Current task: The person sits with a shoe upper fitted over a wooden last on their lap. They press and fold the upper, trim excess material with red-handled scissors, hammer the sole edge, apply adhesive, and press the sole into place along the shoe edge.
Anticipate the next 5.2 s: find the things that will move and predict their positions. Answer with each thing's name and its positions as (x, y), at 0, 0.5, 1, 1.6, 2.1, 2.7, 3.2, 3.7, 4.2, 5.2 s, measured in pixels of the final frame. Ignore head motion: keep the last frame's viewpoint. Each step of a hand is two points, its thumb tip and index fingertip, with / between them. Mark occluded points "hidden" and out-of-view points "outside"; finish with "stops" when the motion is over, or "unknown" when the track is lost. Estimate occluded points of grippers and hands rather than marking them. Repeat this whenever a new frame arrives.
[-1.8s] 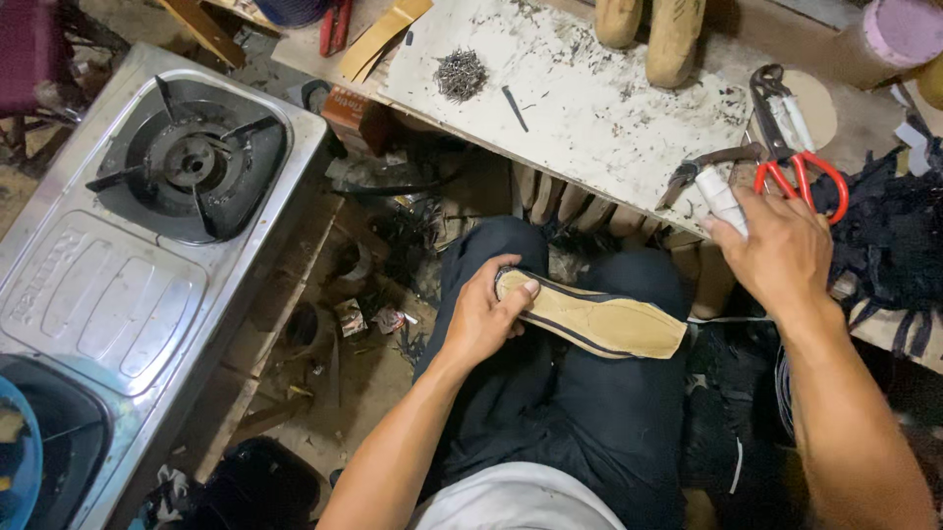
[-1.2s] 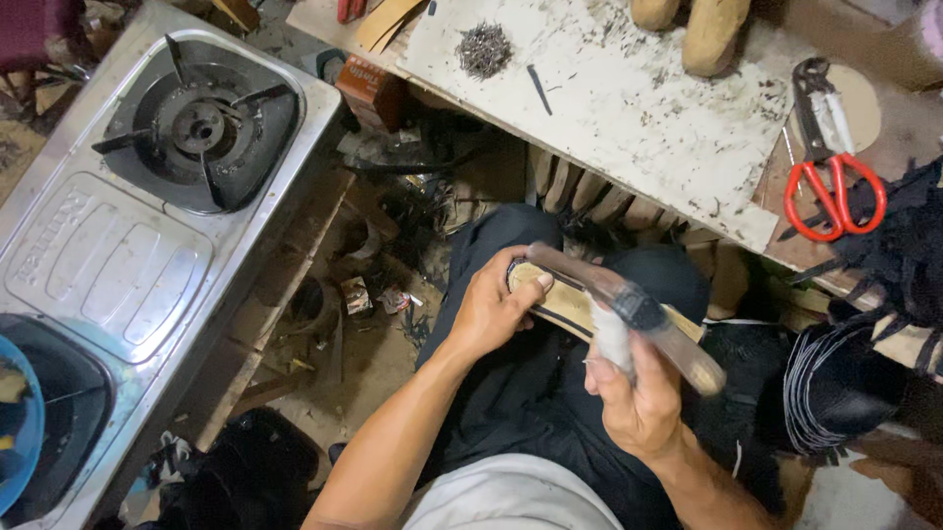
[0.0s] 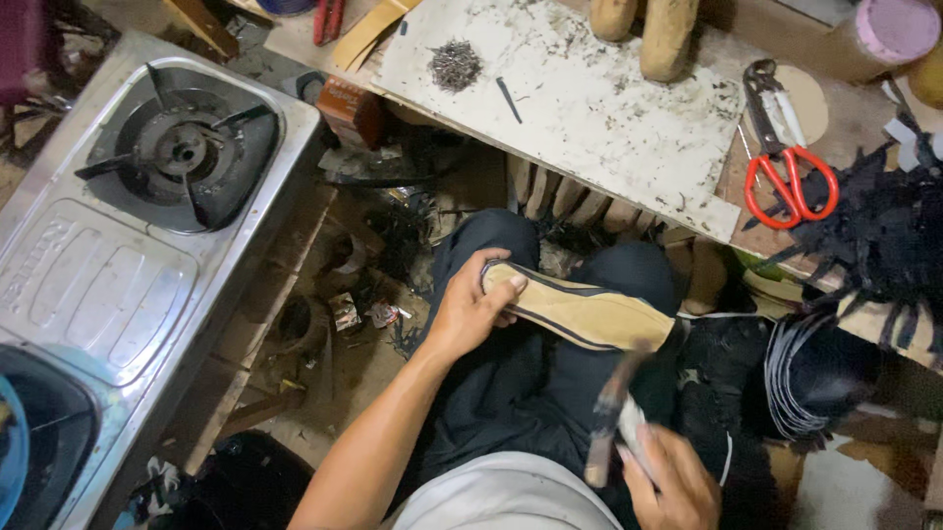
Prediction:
hammer with white-wrapped handle: (626, 424) (614, 445) (614, 445) (614, 445) (614, 445) (614, 445) (614, 445) (614, 445) (614, 432) (675, 397)
wooden shoe last with tan insole attached: (582, 312) (594, 354) (569, 388) (542, 372) (526, 357) (534, 349) (549, 359) stops
left hand: (517, 281)/(509, 258) (515, 365)/(504, 336) (577, 389)/(584, 339) (544, 335)/(547, 313) (526, 310)/(531, 298) (538, 302)/(540, 291) (574, 306)/(568, 297) (568, 315)/(569, 297) (560, 315)/(557, 312) (564, 333)/(557, 310)
right hand: (627, 457)/(642, 428) (648, 378)/(670, 337) (575, 397)/(595, 345) (562, 350)/(570, 315) (487, 99)/(487, 84) (494, 92)/(499, 92) (592, 301)/(585, 305) (571, 311)/(569, 311) (595, 454)/(605, 405) (635, 414)/(641, 393)

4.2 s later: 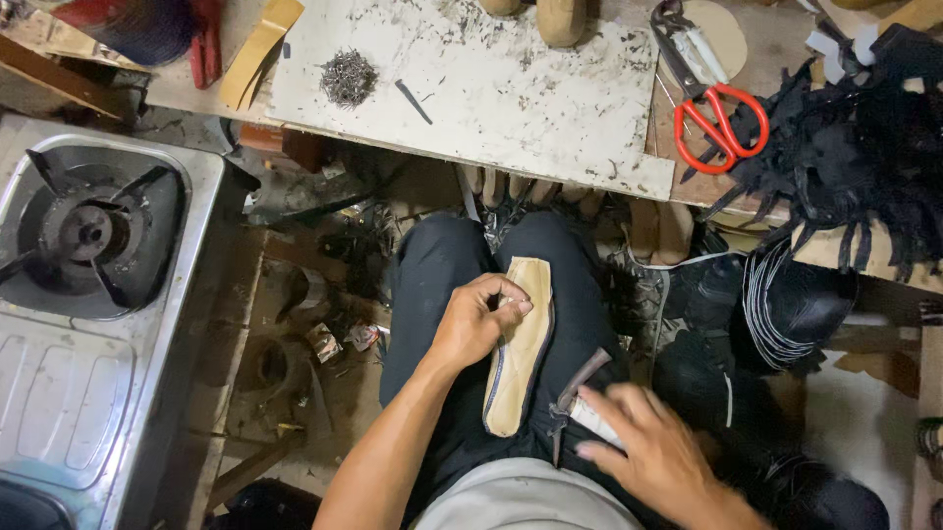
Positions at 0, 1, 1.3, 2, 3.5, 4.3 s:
hammer with white-wrapped handle: (594, 420) (636, 381) (597, 333) (610, 182) stops
red-handled scissors: (709, 109) (709, 109) (709, 109) (709, 102) (547, 425) (550, 413)
wooden shoe last with tan insole attached: (519, 347) (518, 351) (518, 347) (469, 382) (475, 448) (478, 450)
left hand: (525, 307)/(522, 305) (533, 324)/(522, 302) (535, 318)/(513, 276) (462, 352)/(460, 313) (417, 380)/(442, 347) (455, 393)/(478, 372)
right hand: (588, 438)/(589, 386) (612, 396)/(614, 373) (594, 356)/(598, 327) (645, 146)/(653, 117) (543, 445)/(549, 414) (543, 426)/(558, 404)

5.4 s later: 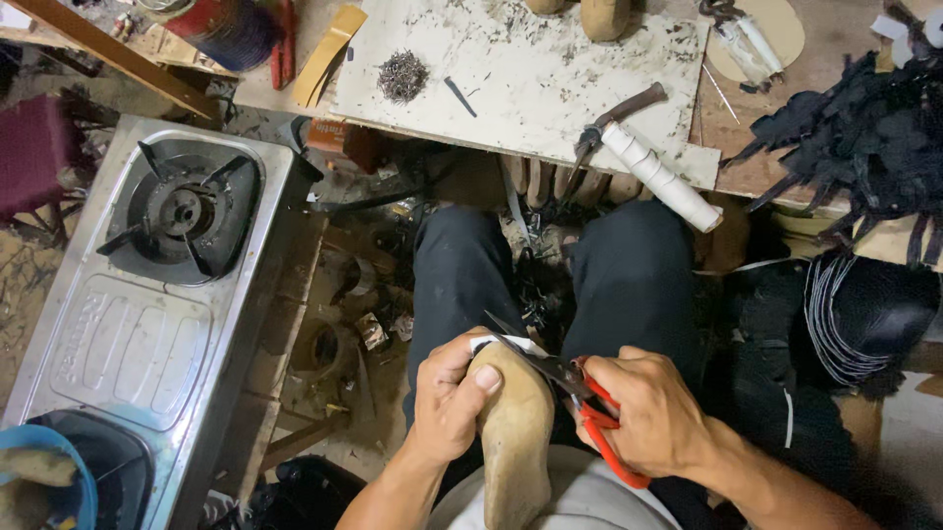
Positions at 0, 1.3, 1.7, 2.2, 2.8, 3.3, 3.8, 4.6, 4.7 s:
red-handled scissors: (584, 395) (579, 349) (567, 383) (578, 398) (571, 374) (579, 363) (731, 128) (734, 136) (734, 136)
wooden shoe last with tan insole attached: (514, 430) (391, 322) (379, 332) (368, 364) (388, 309) (381, 327) (479, 311) (545, 290) (559, 277)
left hand: (489, 370)/(514, 360) (499, 347)/(484, 313) (478, 350)/(471, 316) (484, 392)/(479, 361) (457, 339)/(455, 304) (470, 361)/(460, 320) (495, 368)/(485, 336) (473, 309)/(445, 257) (526, 358)/(500, 298)
right hand: (580, 418)/(584, 384) (552, 369)/(559, 355) (549, 399)/(565, 360) (567, 414)/(579, 390) (551, 400)/(566, 366) (554, 380)/(587, 374) (728, 152)/(757, 136) (582, 364)/(575, 274) (575, 355)/(596, 264)

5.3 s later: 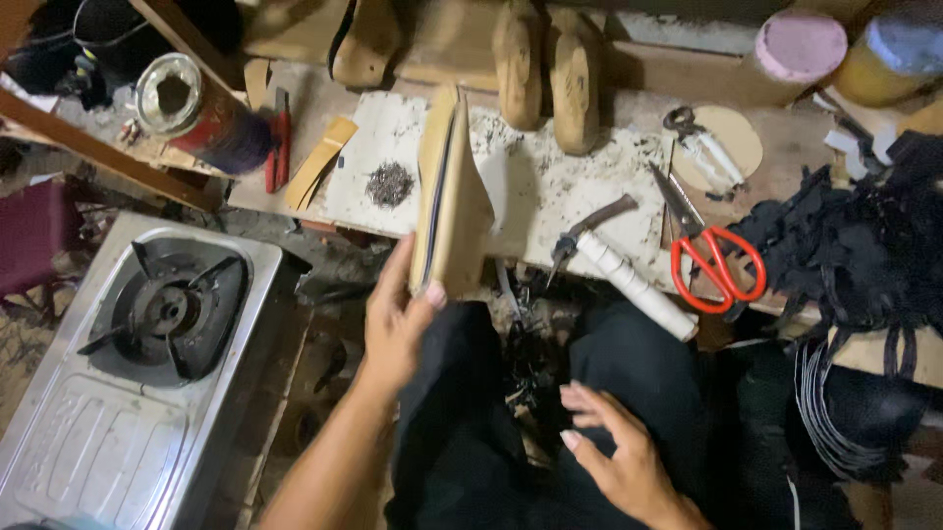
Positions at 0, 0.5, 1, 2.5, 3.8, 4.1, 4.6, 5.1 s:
wooden shoe last with tan insole attached: (448, 199) (419, 33) (420, 31) hidden hidden hidden hidden hidden
wooden shoe last: (517, 66) (517, 66) (517, 66) (474, 347) (547, 402) (549, 400) (528, 401) (514, 416)
tan insole with black edging and pale patch: hidden hidden hidden outside (553, 394) (553, 392) (526, 420) (515, 437)
left hand: (437, 290)/(409, 238) (399, 56)/(391, 46) (503, 84)/(467, 44) (434, 336)/(437, 305) (490, 421)/(477, 355) (498, 410)/(482, 352) (447, 423)/(433, 388) (434, 443)/(423, 402)
right hand: (567, 435)/(572, 381) (547, 443)/(545, 414) (531, 455)/(528, 425) outside (519, 423)/(508, 387) (517, 424)/(504, 388) (609, 431)/(631, 366) (588, 439)/(603, 396)

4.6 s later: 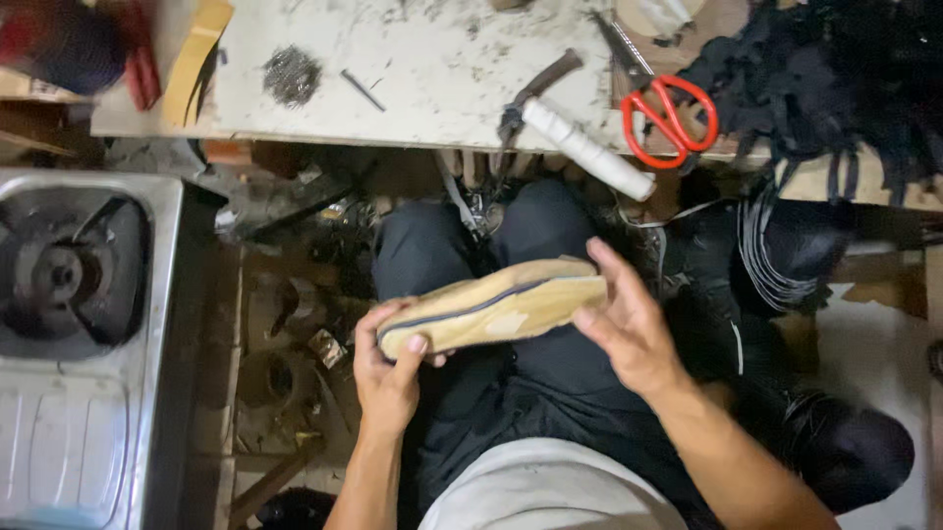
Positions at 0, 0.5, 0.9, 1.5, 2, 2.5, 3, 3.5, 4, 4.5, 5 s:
wooden shoe last: (498, 297) (486, 314) (468, 321) (497, 268) (511, 266) (510, 269) (515, 265) (512, 265) (520, 267) (510, 268) (521, 264)
tan insole with black edging and pale patch: (498, 317) (490, 334) (472, 343) (498, 278) (512, 274) (512, 274) (516, 271) (513, 271) (521, 272) (513, 275) (521, 270)
left hand: (420, 336)/(398, 306) (410, 357)/(391, 322) (394, 353)/(382, 316) (433, 283)/(413, 262) (449, 276)/(430, 258) (458, 273)/(443, 256) (459, 271)/(446, 253) (454, 271)/(438, 251) (456, 269)/(440, 252) (463, 272)/(448, 253) (462, 269)/(449, 249)
right hand: (580, 309)/(595, 243) (561, 320)/(571, 277) (536, 337)/(555, 298) (572, 252)/(582, 214) (452, 167)/(453, 147) (336, 66)/(333, 57) (325, 36)/(338, 45) (361, 40)/(372, 39) (370, 63)/(367, 47) (292, 48)/(308, 47) (307, 29)/(315, 32)

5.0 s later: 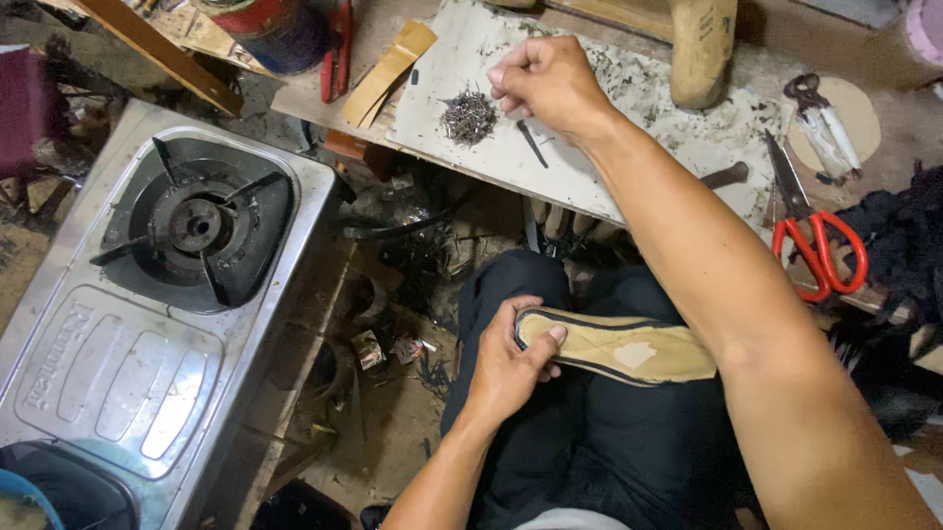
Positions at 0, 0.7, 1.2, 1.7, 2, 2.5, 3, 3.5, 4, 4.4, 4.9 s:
hammer with white-wrapped handle: (725, 177) (725, 177) (725, 177) (725, 177) (725, 177) (725, 177) (725, 177) (725, 177) (725, 177) (697, 223) (609, 359)
wooden shoe last: (616, 342) (632, 352) (632, 352) (632, 351) (630, 349) (629, 348) (630, 349) (631, 346) (621, 346) (603, 336) (609, 341)
left hand: (560, 330)/(545, 304) (550, 332)/(540, 300) (548, 331)/(538, 302) (546, 332)/(537, 302) (549, 333)/(539, 303) (549, 333)/(537, 303) (547, 331)/(536, 297) stops
right hand: (490, 71)/(494, 75) (528, 320)/(527, 324) (525, 318)/(528, 316) (526, 322)/(529, 317) (527, 320)/(530, 318) (526, 320)/(528, 317) (525, 321)/(528, 319) (524, 325)/(527, 318) (519, 329)/(516, 314) (696, 258)/(726, 213) (615, 403)/(607, 363)

